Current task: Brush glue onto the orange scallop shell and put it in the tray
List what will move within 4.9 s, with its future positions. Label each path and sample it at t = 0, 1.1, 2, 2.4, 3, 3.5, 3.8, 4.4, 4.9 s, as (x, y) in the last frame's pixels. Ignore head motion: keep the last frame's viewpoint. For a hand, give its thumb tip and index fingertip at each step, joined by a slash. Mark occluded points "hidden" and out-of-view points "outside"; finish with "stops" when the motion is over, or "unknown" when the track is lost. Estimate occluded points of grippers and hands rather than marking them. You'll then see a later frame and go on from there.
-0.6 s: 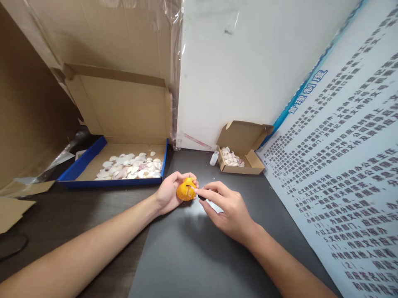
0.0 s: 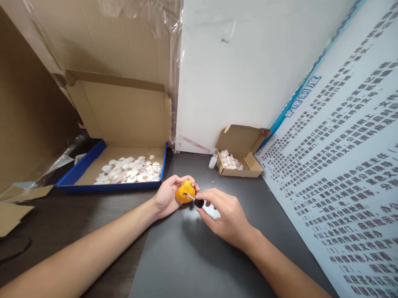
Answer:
glue brush with black cap: (197, 202) (200, 198) (195, 206) (198, 201) (195, 206) (196, 201) (196, 204) (190, 213) (189, 218)
left hand: (186, 182)/(191, 184) (189, 183)/(197, 189) (193, 183)/(200, 190) (193, 185)/(202, 191) (193, 184)/(200, 191) (190, 178)/(198, 193) stops
right hand: (200, 208)/(196, 201) (201, 204)/(198, 197) (197, 214)/(193, 206) (200, 207)/(196, 200) (197, 211)/(193, 206) (198, 208)/(194, 203) (197, 209)/(194, 203) (193, 216)/(187, 215) (189, 221)/(187, 220)

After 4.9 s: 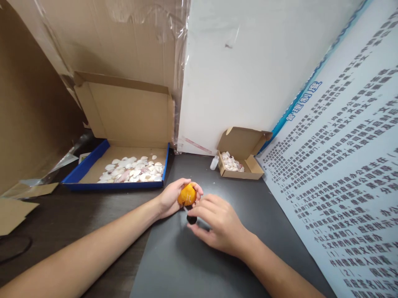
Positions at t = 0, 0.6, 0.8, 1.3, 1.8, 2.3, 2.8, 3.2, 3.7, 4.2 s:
glue brush with black cap: (191, 218) (193, 212) (196, 205) (197, 205) (195, 210) (200, 204) (201, 201) (198, 208) (200, 202) (193, 214)
left hand: (193, 181)/(200, 194) (188, 183)/(196, 190) (189, 184)/(195, 188) (190, 182)/(198, 182) (190, 181)/(197, 180) (190, 182)/(197, 181) stops
right hand: (191, 221)/(189, 220) (192, 218)/(192, 213) (195, 212)/(193, 206) (197, 209)/(196, 207) (196, 213)/(195, 213) (200, 209)/(198, 207) (202, 206)/(199, 202) (198, 213)/(196, 210) (201, 207)/(199, 205) (194, 217)/(193, 216)

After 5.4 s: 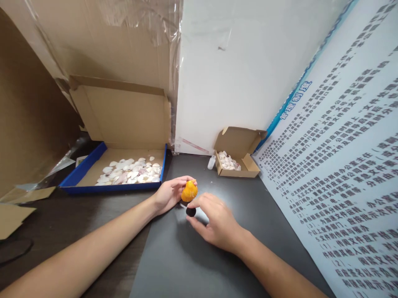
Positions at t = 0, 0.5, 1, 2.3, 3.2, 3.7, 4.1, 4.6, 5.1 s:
glue brush with black cap: (190, 211) (196, 202) (195, 210) (202, 208) (203, 197) (203, 202) (198, 210) (199, 199) (202, 199)
right hand: (191, 215)/(190, 211) (195, 208)/(194, 207) (195, 214)/(194, 211) (200, 210)/(202, 208) (202, 203)/(201, 197) (198, 206)/(209, 204) (195, 212)/(207, 217) (197, 205)/(198, 195) (196, 205)/(202, 199)

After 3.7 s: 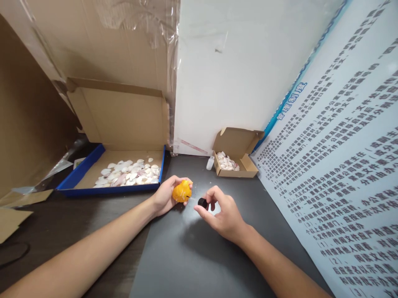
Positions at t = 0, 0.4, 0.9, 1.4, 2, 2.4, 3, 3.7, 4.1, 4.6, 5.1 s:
glue brush with black cap: (201, 203) (197, 211) (197, 200) (200, 200) (197, 204) (201, 197) (198, 204) (193, 211) (198, 200) (201, 195) (200, 198)
right hand: (197, 207)/(208, 205) (194, 213)/(206, 217) (196, 206)/(197, 195) (194, 206)/(201, 200) (194, 209)/(198, 205) (200, 202)/(201, 197) (197, 209)/(196, 205) (192, 217)/(192, 213) (197, 205)/(198, 200) (201, 198)/(201, 195) (198, 200)/(199, 198)

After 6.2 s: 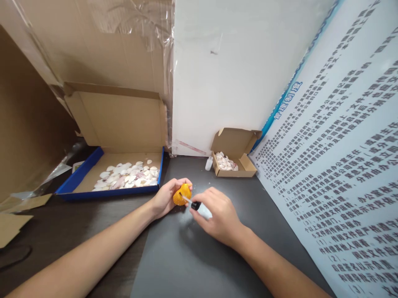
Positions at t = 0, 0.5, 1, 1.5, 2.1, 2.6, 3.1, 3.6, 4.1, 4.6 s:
glue brush with black cap: (194, 204) (195, 205) (190, 213) (191, 209) (193, 204) (195, 202) (188, 216) (187, 218) (188, 214) (197, 202)
right hand: (193, 209)/(191, 206) (193, 209)/(193, 206) (189, 216)/(188, 214) (189, 212)/(189, 210) (191, 208)/(191, 206) (193, 207)/(193, 205) (188, 220)/(187, 216) (186, 222)/(186, 218) (186, 219)/(186, 216) (195, 205)/(196, 203)

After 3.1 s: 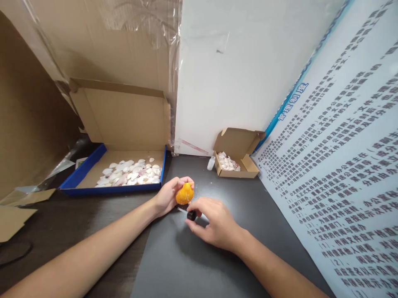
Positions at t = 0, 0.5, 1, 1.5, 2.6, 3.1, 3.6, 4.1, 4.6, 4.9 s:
glue brush with black cap: (190, 214) (189, 216) (191, 212) (200, 201) (198, 207) (194, 215) (200, 206) (202, 199) (201, 202) (201, 203)
right hand: (190, 219)/(190, 215) (188, 221)/(188, 217) (188, 218)/(189, 215) (198, 204)/(198, 202) (195, 211)/(195, 209) (191, 219)/(193, 218) (197, 210)/(196, 209) (200, 203)/(199, 201) (199, 205)/(197, 202) (199, 207)/(197, 204)

